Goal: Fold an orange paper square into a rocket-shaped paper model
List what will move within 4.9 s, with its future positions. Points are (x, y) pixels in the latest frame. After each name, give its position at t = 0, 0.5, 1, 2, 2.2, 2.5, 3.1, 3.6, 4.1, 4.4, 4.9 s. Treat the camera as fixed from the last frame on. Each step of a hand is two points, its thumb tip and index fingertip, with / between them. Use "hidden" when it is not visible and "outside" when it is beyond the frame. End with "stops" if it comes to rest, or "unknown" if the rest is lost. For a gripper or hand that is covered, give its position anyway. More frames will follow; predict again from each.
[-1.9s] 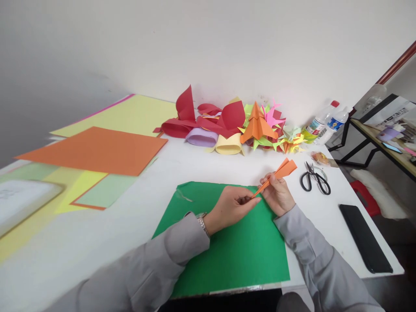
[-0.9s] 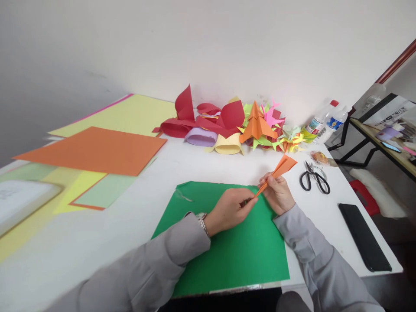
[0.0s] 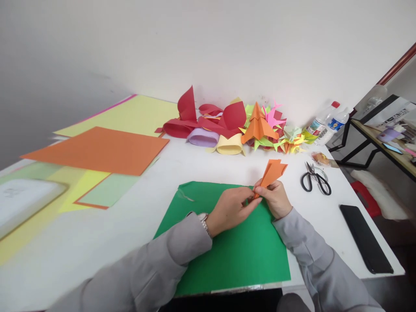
orange folded paper rocket: (268, 178) (260, 165) (264, 168) (271, 184) (270, 184) (261, 181) (253, 190) (252, 200) (245, 223) (243, 223) (259, 190)
left hand: (258, 198)/(250, 208) (254, 184)/(249, 198) (252, 184)/(248, 198) (256, 189)/(257, 183) (257, 190)/(257, 178) (259, 194)/(256, 184) (247, 174)/(247, 180) (239, 167)/(246, 171) (253, 200)/(253, 199) (253, 191)/(251, 196) (236, 164)/(248, 177)
right hand: (255, 188)/(256, 188) (259, 180)/(261, 176) (257, 181)/(261, 181) (260, 194)/(261, 182) (258, 195)/(257, 183) (256, 195)/(253, 188) (253, 209)/(248, 203) (264, 217)/(254, 214) (265, 240)/(256, 236) (267, 247)/(255, 241) (265, 209)/(254, 204)

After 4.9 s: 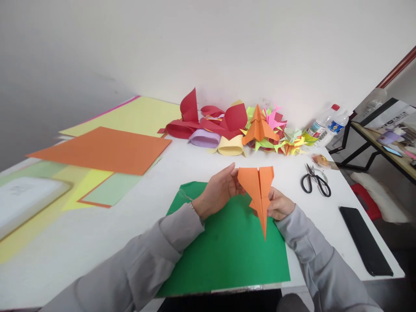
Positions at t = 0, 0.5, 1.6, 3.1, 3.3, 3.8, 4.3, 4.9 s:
orange folded paper rocket: (260, 191) (258, 187) (257, 190) (257, 186) (258, 183) (255, 178) (255, 175) (255, 180)
left hand: (238, 164)/(249, 177) (259, 190)/(260, 186) (255, 186)/(256, 185) (255, 187)/(249, 194) (254, 186)/(250, 192) (257, 189)/(255, 188) (257, 186)/(254, 187) (256, 191)/(255, 190)
right hand: (265, 210)/(254, 204) (256, 206)/(256, 202) (255, 206)/(252, 198) (254, 202)/(254, 196) (255, 197)/(254, 193) (255, 191)/(254, 185) stops

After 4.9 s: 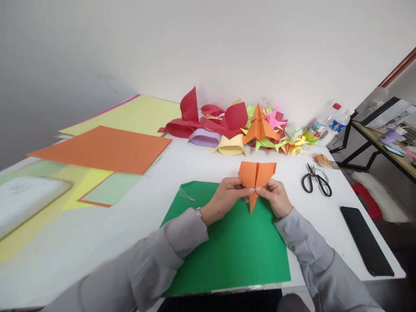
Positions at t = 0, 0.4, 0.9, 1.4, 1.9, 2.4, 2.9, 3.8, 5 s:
orange folded paper rocket: (255, 179) (256, 178) (256, 178) (256, 177) (255, 175) (258, 170) (255, 164) (255, 165) (256, 168)
left hand: (256, 190)/(255, 190) (256, 185)/(252, 192) (254, 179)/(252, 191) (257, 183)/(254, 190) (257, 188)/(250, 196) (259, 189)/(254, 195) (258, 186)/(252, 191) (260, 194)/(252, 191) (260, 198)/(253, 197)

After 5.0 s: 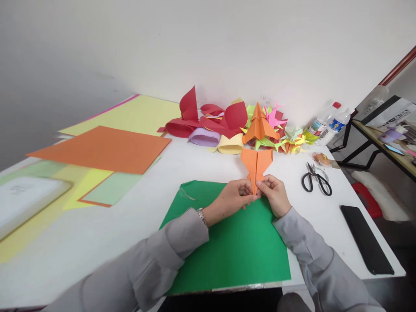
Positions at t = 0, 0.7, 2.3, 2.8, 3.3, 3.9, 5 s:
orange folded paper rocket: (256, 167) (258, 167) (273, 175) (275, 183) (277, 184) (279, 181) (280, 180)
left hand: (260, 197)/(253, 196) (256, 191)/(252, 196) (257, 190)/(253, 189) (254, 185)/(251, 183) (255, 187)/(254, 187) (253, 182)/(252, 185) (250, 178)/(250, 183)

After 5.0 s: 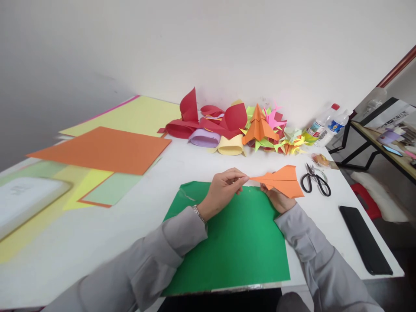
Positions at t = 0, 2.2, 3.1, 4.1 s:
orange folded paper rocket: (280, 180) (281, 181) (270, 187) (261, 180)
left hand: (250, 178)/(250, 183) (248, 185)/(250, 188) (261, 194)/(260, 197) (246, 182)/(243, 189)

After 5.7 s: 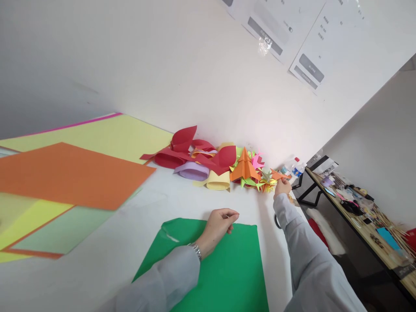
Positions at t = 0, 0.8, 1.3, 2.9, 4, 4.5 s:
orange folded paper rocket: (278, 176) (276, 168) (268, 174) stops
left hand: (242, 215)/(240, 217) (240, 211)/(237, 216) (239, 209)/(235, 216) (241, 213)/(238, 218) (244, 217)/(226, 223) (174, 185)/(159, 185)
right hand: (279, 178)/(278, 178) (278, 166)/(278, 166) (279, 165)/(281, 164) unknown

